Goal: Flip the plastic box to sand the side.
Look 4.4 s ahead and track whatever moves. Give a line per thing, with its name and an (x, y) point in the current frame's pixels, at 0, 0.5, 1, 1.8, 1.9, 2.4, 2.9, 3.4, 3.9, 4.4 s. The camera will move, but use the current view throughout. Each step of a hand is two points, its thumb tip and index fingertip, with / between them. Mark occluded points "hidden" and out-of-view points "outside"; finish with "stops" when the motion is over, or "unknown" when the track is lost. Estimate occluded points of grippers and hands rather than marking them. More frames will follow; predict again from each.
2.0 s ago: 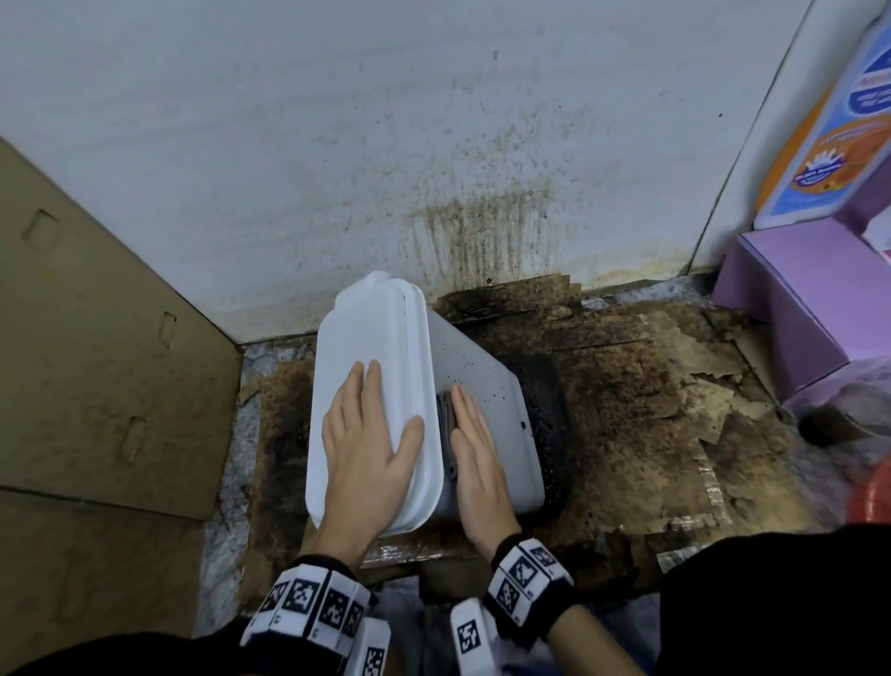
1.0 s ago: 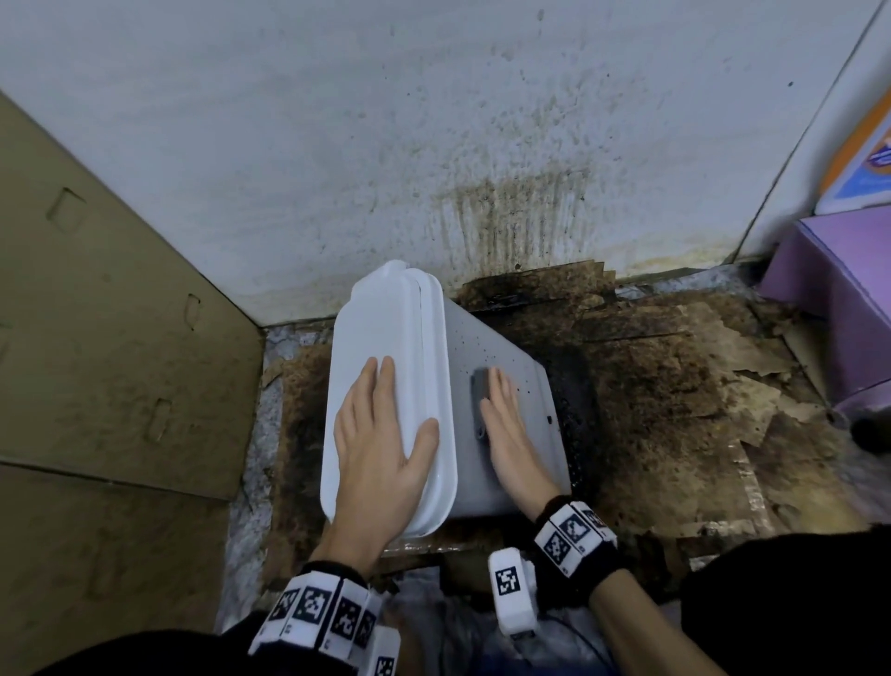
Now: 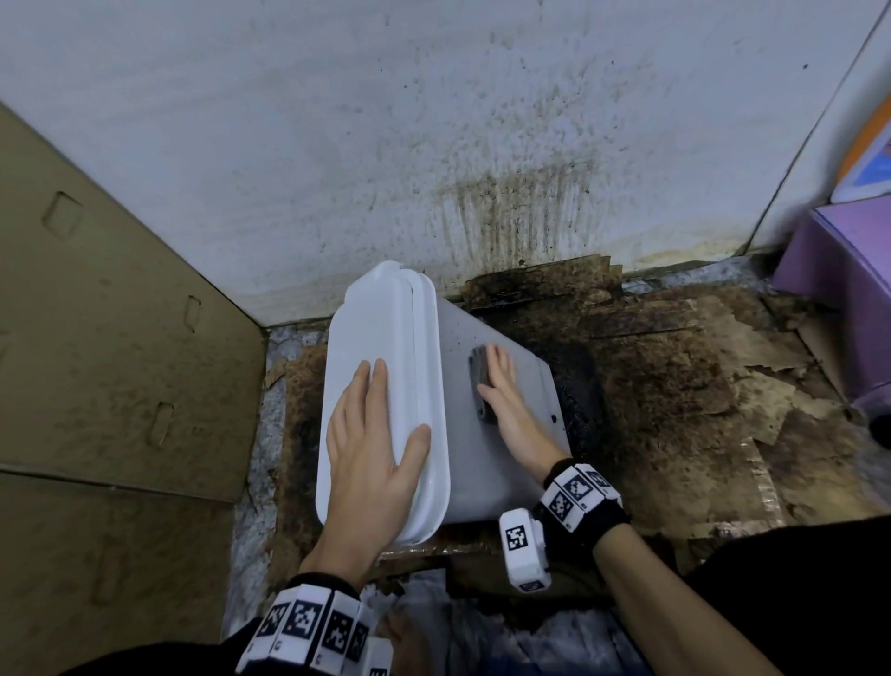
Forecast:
folded dark grey sandpaper: (480, 379) (511, 373) (493, 353) (531, 372) (531, 370) (444, 333) (506, 358) (479, 389) (503, 424) (543, 429)
left hand: (419, 425)/(381, 362) (412, 426)/(376, 363) (424, 424)/(386, 360) (405, 428)/(369, 368) (405, 427)/(368, 367) (412, 429)/(374, 365) (392, 431)/(358, 370) (405, 430)/(370, 369) (396, 431)/(366, 370) (405, 431)/(370, 371)
right hand: (481, 382)/(489, 343) (514, 375)/(518, 344) (496, 353)/(501, 323) (532, 368)/(540, 349) (530, 366)/(539, 347) (453, 328)/(447, 293) (513, 357)/(514, 335) (494, 393)/(490, 356) (519, 431)/(515, 394) (553, 430)/(558, 405)

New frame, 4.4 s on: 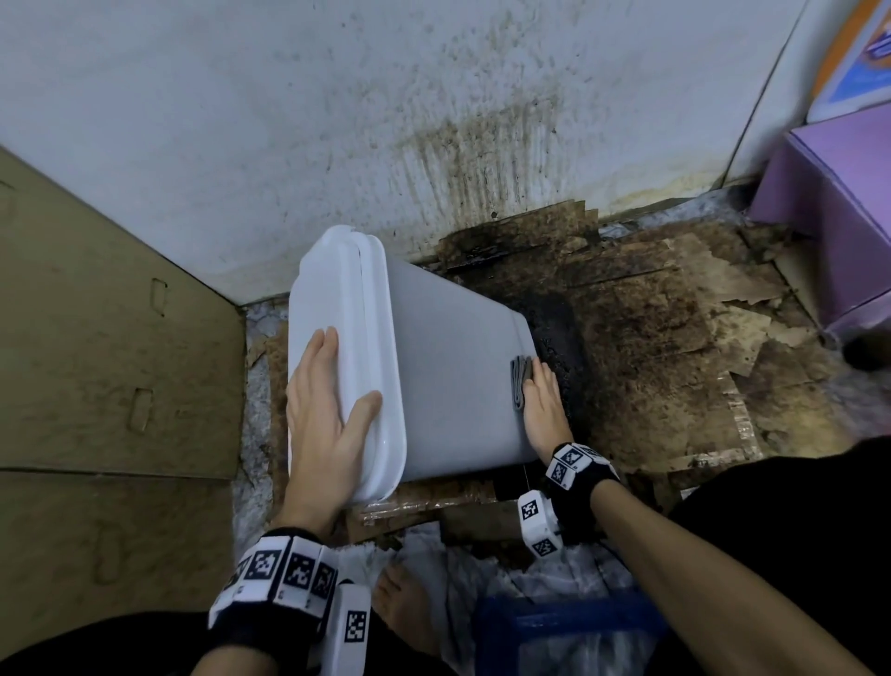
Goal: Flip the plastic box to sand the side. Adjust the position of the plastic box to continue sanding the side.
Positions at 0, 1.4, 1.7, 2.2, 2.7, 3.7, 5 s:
grey plastic box with white lid: (406, 368) (427, 371) (426, 369) (418, 368) (428, 369) (426, 365) (508, 355)
folded dark grey sandpaper: (521, 381) (477, 412) (447, 428) (527, 412) (487, 402) (497, 355) (593, 364)
left hand: (369, 391)/(332, 335) (399, 384)/(356, 323) (398, 383)/(356, 323) (397, 386)/(355, 324) (408, 385)/(364, 320) (470, 352)/(431, 294) (471, 336)/(432, 349)
right hand: (530, 380)/(535, 356) (488, 418)/(498, 382) (454, 449)/(457, 393) (535, 414)/(543, 392) (487, 414)/(503, 378) (523, 343)/(502, 311) (581, 353)/(606, 323)

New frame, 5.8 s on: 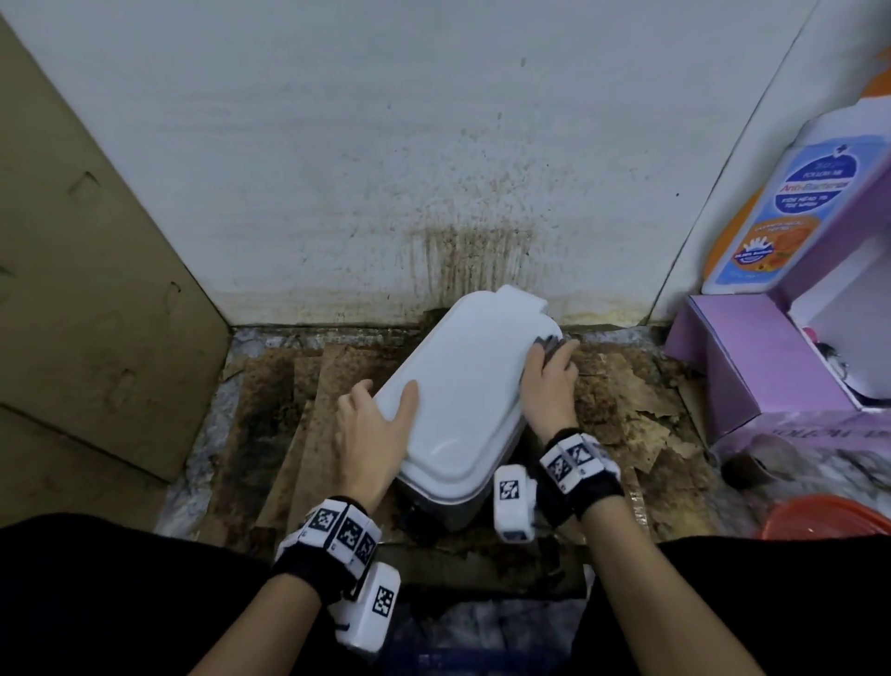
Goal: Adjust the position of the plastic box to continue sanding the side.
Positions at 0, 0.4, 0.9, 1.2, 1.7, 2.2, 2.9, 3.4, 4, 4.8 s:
grey plastic box with white lid: (466, 404) (465, 404) (462, 406) (472, 398) (481, 397) (473, 396) (461, 395) (383, 393) (371, 391) (367, 388)
folded dark grey sandpaper: (551, 347) (556, 318) (566, 329) (585, 373) (597, 396) (609, 359) (598, 370) (449, 347) (444, 351) (467, 400)
left hand: (412, 383)/(373, 381) (416, 411)/(382, 424) (403, 402)/(373, 405) (385, 361)/(371, 353) (386, 348)/(358, 337) (385, 372)/(368, 387) (367, 361)/(330, 350) (418, 300)/(407, 268) (379, 317)/(365, 282) (372, 316)/(362, 283)
right hand: (539, 341)/(576, 338) (541, 308)/(540, 329) (550, 317)/(543, 327) (581, 356)/(603, 355) (600, 381)/(604, 374) (604, 349)/(587, 356) (597, 358)/(583, 358) (457, 333)/(450, 311) (446, 342)/(453, 320) (473, 403)/(478, 381)

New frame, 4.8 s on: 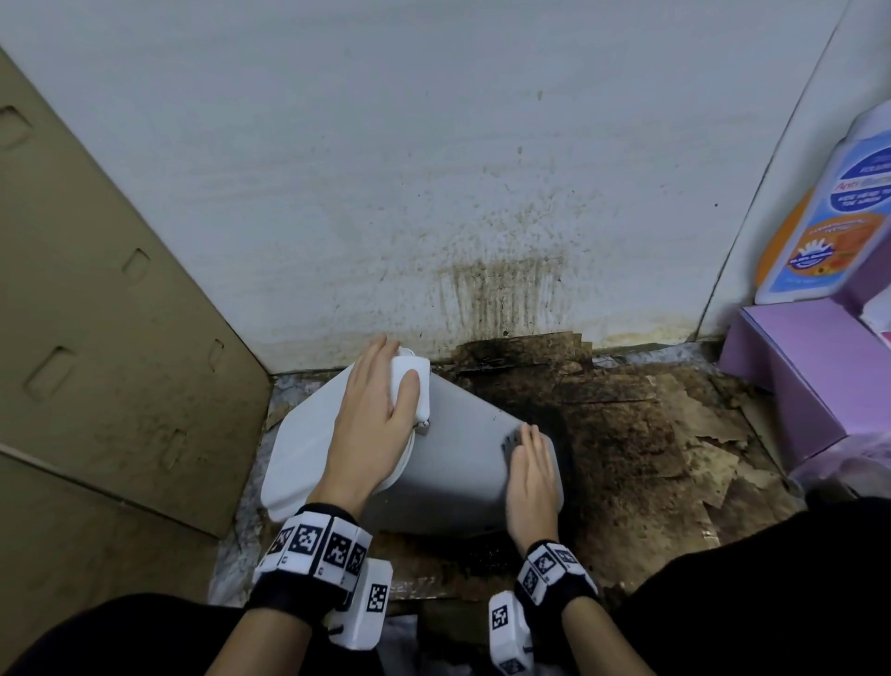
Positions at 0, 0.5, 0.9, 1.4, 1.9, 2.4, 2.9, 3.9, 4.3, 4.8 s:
folded dark grey sandpaper: (512, 445) (434, 424) (528, 471) (443, 407) (506, 422) (468, 396) (485, 414) (509, 426) (505, 419) (431, 400)
right hand: (520, 448)/(522, 423) (442, 435)/(444, 393) (535, 478)/(541, 451) (450, 416)/(453, 380) (514, 422)/(515, 397) (472, 400)/(479, 374) (495, 411)/(489, 386) (517, 424)/(520, 398) (507, 424)/(515, 401) (436, 414)/(443, 372)

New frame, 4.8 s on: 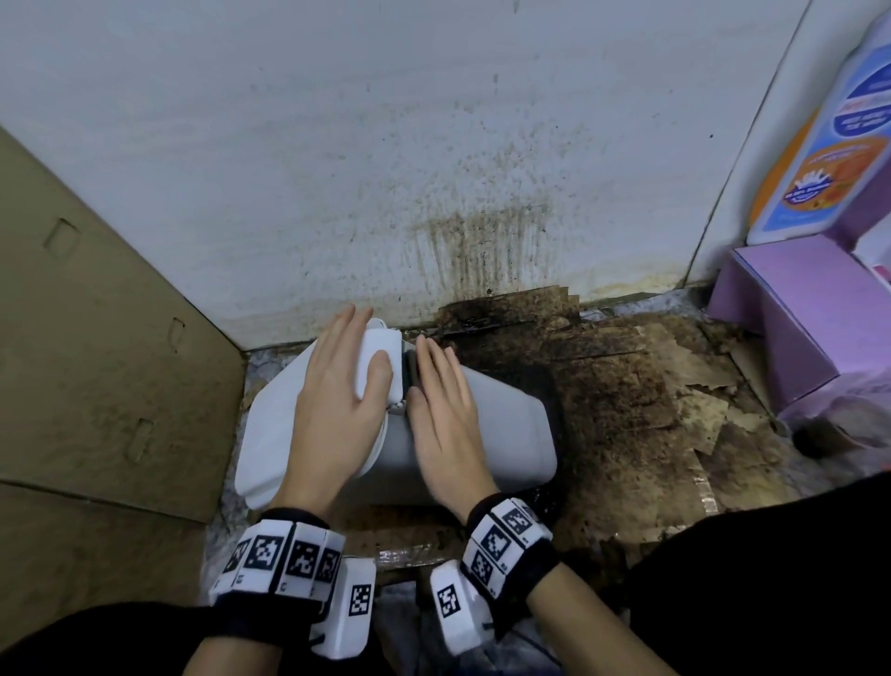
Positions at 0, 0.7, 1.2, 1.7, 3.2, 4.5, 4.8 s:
folded dark grey sandpaper: (412, 371) (493, 410) (486, 428) (499, 421) (422, 380) (419, 419) (484, 421)
right hand: (418, 387)/(423, 339) (501, 420)/(500, 390) (493, 445)/(494, 407) (508, 438)/(508, 404) (433, 396)/(424, 352) (415, 451)/(429, 393) (490, 440)/(491, 400)

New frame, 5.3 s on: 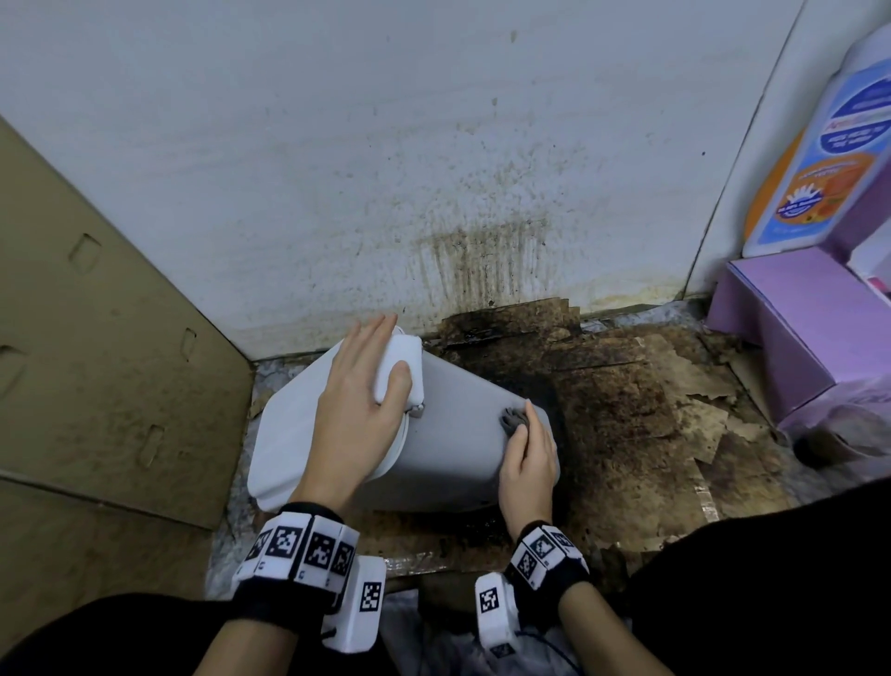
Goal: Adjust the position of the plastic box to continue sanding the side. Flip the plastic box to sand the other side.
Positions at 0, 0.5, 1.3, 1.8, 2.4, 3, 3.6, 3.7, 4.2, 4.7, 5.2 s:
grey plastic box with white lid: (400, 425) (397, 431) (421, 429) (490, 424) (507, 423) (500, 431) (500, 431) (500, 432) (499, 432) (497, 428) (499, 420)
folded dark grey sandpaper: (512, 421) (478, 359) (547, 339) (628, 354) (649, 364) (639, 454) (646, 467) (643, 473) (652, 355) (606, 379) (599, 439)
left hand: (397, 361)/(393, 315) (409, 356)/(400, 314) (348, 377)/(369, 359) (379, 413)/(367, 414) (403, 407)/(393, 402) (387, 360)/(372, 346) (403, 392)/(363, 400) (408, 395)/(362, 401) (454, 416)/(405, 413) (502, 432)/(449, 437) (460, 408)/(435, 397)
right hand: (523, 428)/(526, 402) (504, 344)/(507, 314) (552, 345)/(550, 313) (630, 358)/(627, 330) (648, 366)/(647, 341) (638, 450)/(661, 427) (657, 427)/(637, 433) (645, 423)/(625, 427) (633, 348)/(636, 327) (574, 377)/(581, 348) (580, 419)/(608, 394)

